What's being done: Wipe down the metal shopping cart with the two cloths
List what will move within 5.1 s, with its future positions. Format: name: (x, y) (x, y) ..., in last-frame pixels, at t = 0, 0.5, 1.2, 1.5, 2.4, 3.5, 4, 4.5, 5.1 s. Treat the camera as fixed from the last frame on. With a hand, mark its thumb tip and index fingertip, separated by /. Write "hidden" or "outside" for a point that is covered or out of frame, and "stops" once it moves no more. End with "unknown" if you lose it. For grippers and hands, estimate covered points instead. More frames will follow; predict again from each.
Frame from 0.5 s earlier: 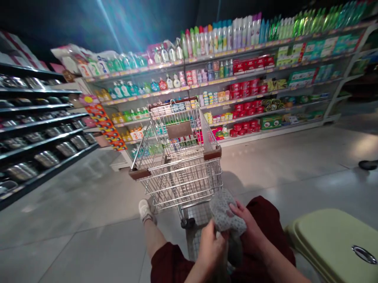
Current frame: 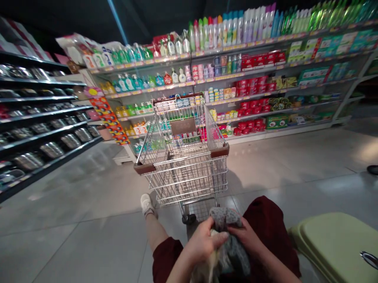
cream polka-dot cloth: (208, 263) (150, 172) (148, 173) stops
gray dotted cloth: (229, 232) (238, 163) (218, 168) (202, 166) (190, 180) (212, 190) (229, 164) (228, 182) (195, 187)
left hand: (225, 230)/(224, 217) (190, 145)/(184, 151) (191, 151)/(187, 156) stops
right hand: (225, 226)/(222, 213) (235, 167)/(237, 154) (220, 174)/(213, 166) (207, 173)/(197, 169) (192, 185)/(184, 182) (214, 195)/(208, 193) (234, 177)/(227, 165) (234, 198)/(226, 186) (197, 194)/(190, 191)

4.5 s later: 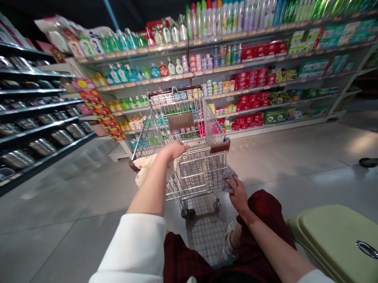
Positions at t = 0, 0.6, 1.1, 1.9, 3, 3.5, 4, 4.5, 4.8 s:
metal shopping cart: (184, 153) (185, 152) (184, 151) (184, 152) (185, 152) (184, 153) (188, 152) (196, 152) (197, 152)
cream polka-dot cloth: (144, 168) (145, 170) (144, 170) (144, 169) (144, 169) (146, 171) (155, 174) (172, 179) (190, 185)
gray dotted cloth: (228, 178) (194, 184) (183, 172) (192, 192) (232, 171) (225, 147) (219, 153) (232, 153) (219, 158)
left hand: (189, 147)/(184, 152) (189, 147)/(185, 152) (189, 147)/(185, 152) (189, 147)/(185, 152) (188, 147)/(184, 153) (189, 146)/(184, 151) (186, 143)/(184, 149) (207, 158)/(200, 148) (191, 189)/(193, 178)
right hand: (234, 194)/(226, 182) (197, 191)/(190, 188) (188, 184)/(177, 180) (193, 201)/(188, 198) (230, 179)/(230, 167) (229, 146)/(227, 136) (216, 142)/(221, 146) (224, 142)/(237, 148) (207, 146)/(221, 153)

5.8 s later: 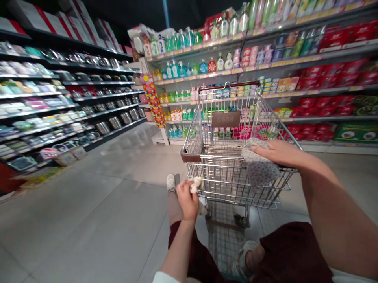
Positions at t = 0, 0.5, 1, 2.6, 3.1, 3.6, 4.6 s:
cream polka-dot cloth: (197, 191) (191, 185) (193, 196) hidden (194, 195) (194, 196) hidden
gray dotted cloth: (259, 164) (259, 163) (259, 161) (259, 162) (260, 163) (259, 162) (227, 235)
left hand: (192, 189)/(194, 184) (192, 193)/(194, 188) (198, 208)/(201, 203) unknown
right hand: (251, 148)/(262, 158) (251, 149)/(264, 158) (251, 147)/(264, 157) (251, 148)/(263, 157) (251, 147)/(267, 158) (251, 148)/(265, 158) (225, 250)/(217, 228)

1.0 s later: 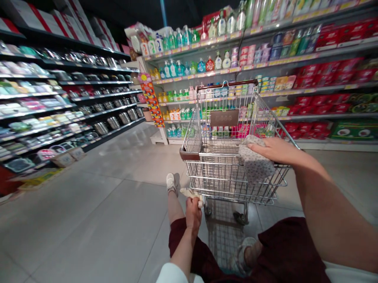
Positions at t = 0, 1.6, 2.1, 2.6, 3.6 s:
gray dotted cloth: (256, 160) (256, 160) (256, 161) (256, 160) (226, 232)
right hand: (247, 146)/(260, 155) (248, 147)/(260, 155) (248, 146)/(263, 157) (248, 146)/(262, 156) (224, 246)/(216, 226)

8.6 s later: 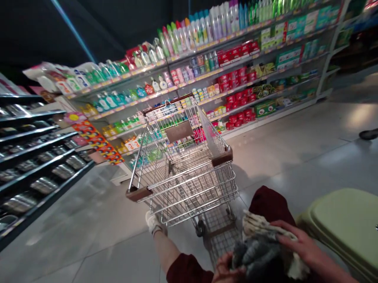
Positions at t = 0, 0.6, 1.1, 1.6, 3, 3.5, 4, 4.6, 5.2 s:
cream polka-dot cloth: (266, 231) (213, 173) (216, 189) (212, 194) hidden hidden (250, 193) (231, 201) (214, 177)
gray dotted cloth: (255, 256) (167, 170) (189, 166) (171, 181) (181, 171) stops
left hand: (245, 272)/(240, 255) (169, 179)/(164, 181) (193, 168)/(187, 174) (177, 174)/(170, 189) (186, 169)/(180, 182) (186, 169)/(179, 181) (186, 169)/(179, 181) (187, 170)/(180, 180) (187, 169)/(182, 179)
right hand: (276, 236)/(267, 231) (211, 163)/(210, 162) (201, 169)/(206, 170) (203, 180)/(199, 173) unknown

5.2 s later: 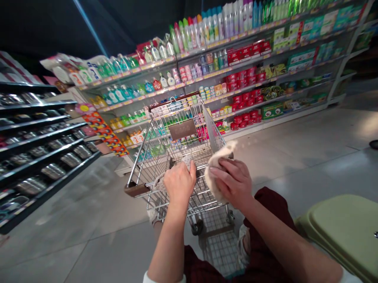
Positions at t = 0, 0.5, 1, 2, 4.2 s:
cream polka-dot cloth: (217, 171) (213, 173) (214, 177) (205, 185) (223, 165)
gray dotted cloth: (185, 163) (163, 167) (167, 167) (169, 167) (137, 194)
left hand: (192, 163)/(186, 172) (169, 169)/(162, 181) (174, 166)/(168, 176) (175, 167)/(170, 176) (141, 196)/(134, 194)
right hand: (218, 177)/(211, 170) (212, 172)/(205, 166) (214, 182)/(204, 178) (205, 188)/(198, 189) (224, 149)/(222, 150)

